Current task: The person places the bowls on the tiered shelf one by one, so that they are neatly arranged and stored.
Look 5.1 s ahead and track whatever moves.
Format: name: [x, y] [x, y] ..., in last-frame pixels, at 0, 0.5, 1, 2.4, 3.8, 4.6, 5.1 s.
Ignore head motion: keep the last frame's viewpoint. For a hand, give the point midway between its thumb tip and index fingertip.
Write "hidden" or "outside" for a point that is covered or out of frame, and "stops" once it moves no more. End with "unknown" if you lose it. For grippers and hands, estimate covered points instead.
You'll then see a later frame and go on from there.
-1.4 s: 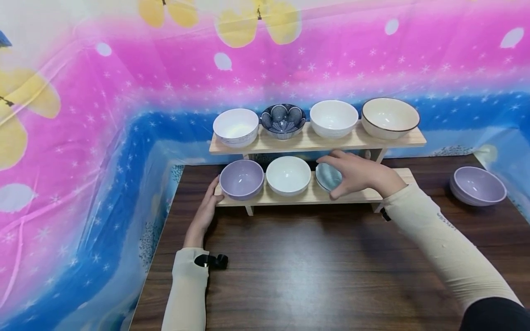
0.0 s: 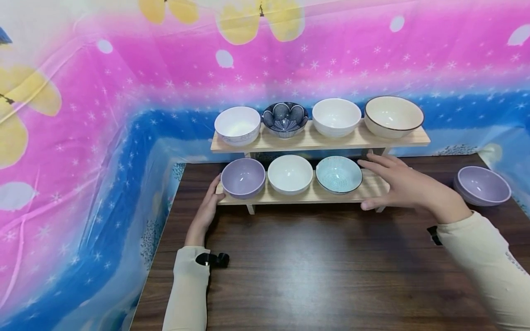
purple bowl: [482, 187] [482, 187] [482, 187] [479, 186] [478, 189] [478, 185] [474, 179]
right hand: [351, 183] [401, 175] [448, 166] [453, 174] [452, 178] [448, 176] [443, 170]

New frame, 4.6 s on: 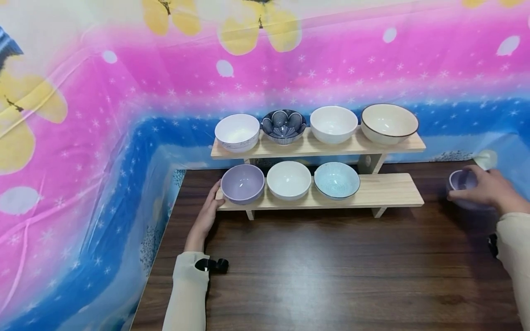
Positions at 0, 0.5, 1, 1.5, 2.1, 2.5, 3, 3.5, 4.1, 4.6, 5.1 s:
purple bowl: [473, 189] [469, 183] [464, 180] [462, 175] [451, 172] [445, 172] [434, 175] [414, 176] [399, 181] [389, 181] hidden
right hand: [445, 181] [439, 175] [437, 173] [435, 171] [423, 168] [417, 169] [407, 172] [389, 176] [375, 180] [366, 181] unknown

